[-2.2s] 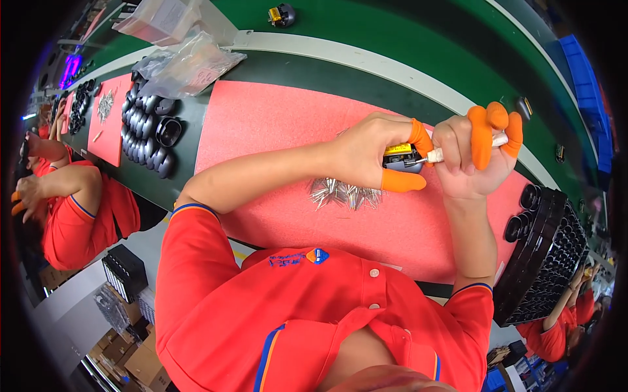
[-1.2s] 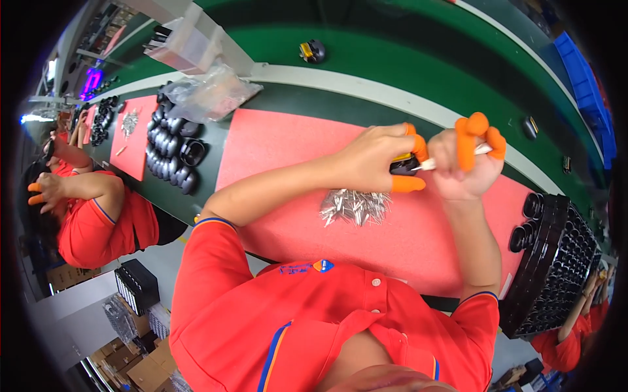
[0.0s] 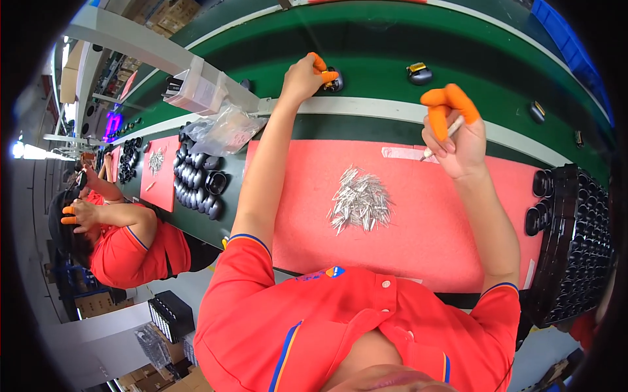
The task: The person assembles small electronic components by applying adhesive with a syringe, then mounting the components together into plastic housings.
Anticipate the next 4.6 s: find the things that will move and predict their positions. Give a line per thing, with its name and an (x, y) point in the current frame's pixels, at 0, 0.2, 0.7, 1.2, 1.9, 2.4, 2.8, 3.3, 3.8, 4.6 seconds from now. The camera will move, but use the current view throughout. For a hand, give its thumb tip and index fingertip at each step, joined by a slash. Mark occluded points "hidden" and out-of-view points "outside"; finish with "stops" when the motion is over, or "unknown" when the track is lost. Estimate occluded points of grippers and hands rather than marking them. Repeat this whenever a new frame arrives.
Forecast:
white pen-shaped tool with metal tip: (444, 137) (414, 143) (382, 187) (437, 156) (434, 160) (433, 163) (427, 184) (432, 178) (445, 149) (439, 162)
black earbud case with yellow battery: (332, 80) (341, 80) (380, 137) (375, 148) (370, 147) (370, 148) (371, 148) (379, 150) (376, 174) (372, 168)
left hand: (332, 77)/(319, 71) (344, 79)/(332, 69) (384, 141)/(378, 124) (388, 158)/(388, 140) (395, 167)/(388, 149) (394, 167)/(388, 149) (393, 167)/(388, 150) (397, 167)/(398, 140) (415, 199)/(418, 171) (414, 195)/(411, 176)
right hand: (452, 94)/(423, 102) (392, 150)/(385, 146) (389, 184)/(375, 173) (412, 162)/(408, 154) (409, 155)/(408, 150) (410, 157)/(407, 150) (419, 167)/(408, 150) (421, 162)/(411, 150) (491, 104)/(445, 101) (486, 128)/(441, 123)

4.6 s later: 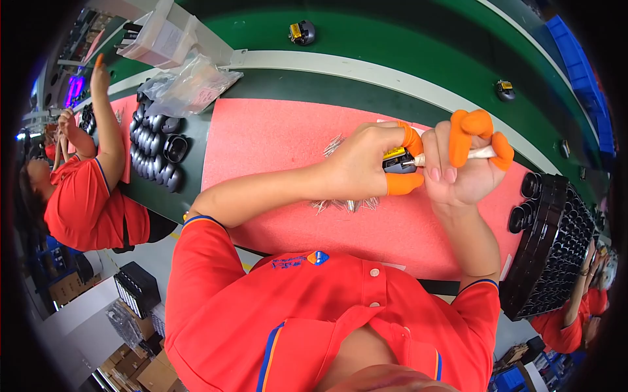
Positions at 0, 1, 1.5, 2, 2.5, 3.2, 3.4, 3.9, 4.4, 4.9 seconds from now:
white pen-shaped tool with metal tip: (455, 156) (400, 138) (386, 159) (448, 143) (445, 143) (430, 168) (427, 173) (425, 183) (426, 168) (460, 157)
black earbud case with yellow battery: (398, 160) (455, 64) stops
black earbud case with yellow battery: (302, 33) (324, 39) (338, 40) (391, 134) (388, 135) stops
left hand: (413, 182)/(410, 159) (330, 29)/(318, 24) (346, 43)/(337, 24) (392, 151)/(399, 117) (397, 154)/(402, 121) (392, 155)/(405, 119) (390, 155)/(406, 119) (391, 156)/(405, 122) (392, 153)/(401, 119) (392, 145)/(408, 125)
right hand: (509, 131)/(473, 116) (393, 152)/(384, 141) (388, 165)/(383, 154) (413, 144)/(412, 135) (411, 146)/(411, 137) (406, 151)/(406, 131) (407, 152)/(406, 134) (408, 157)/(403, 141) (407, 149)/(404, 131) (430, 141)/(419, 121)

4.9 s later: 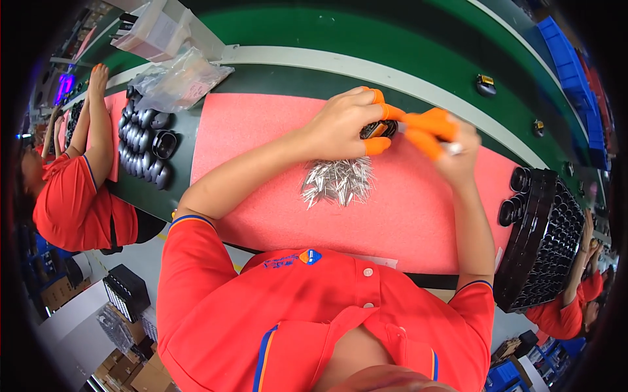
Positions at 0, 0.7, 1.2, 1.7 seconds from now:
white pen-shaped tool with metal tip: (452, 148) (453, 149) (447, 143) (448, 110)
black earbud case with yellow battery: (379, 128) (385, 165) (382, 159) (371, 110)
left hand: (384, 137)/(400, 118) (396, 187)/(401, 159) (393, 172)/(399, 149) (370, 130)/(385, 84)
right hand: (423, 132)/(412, 113) (516, 121)/(467, 112) (510, 116)/(467, 100) (484, 76)/(440, 55)

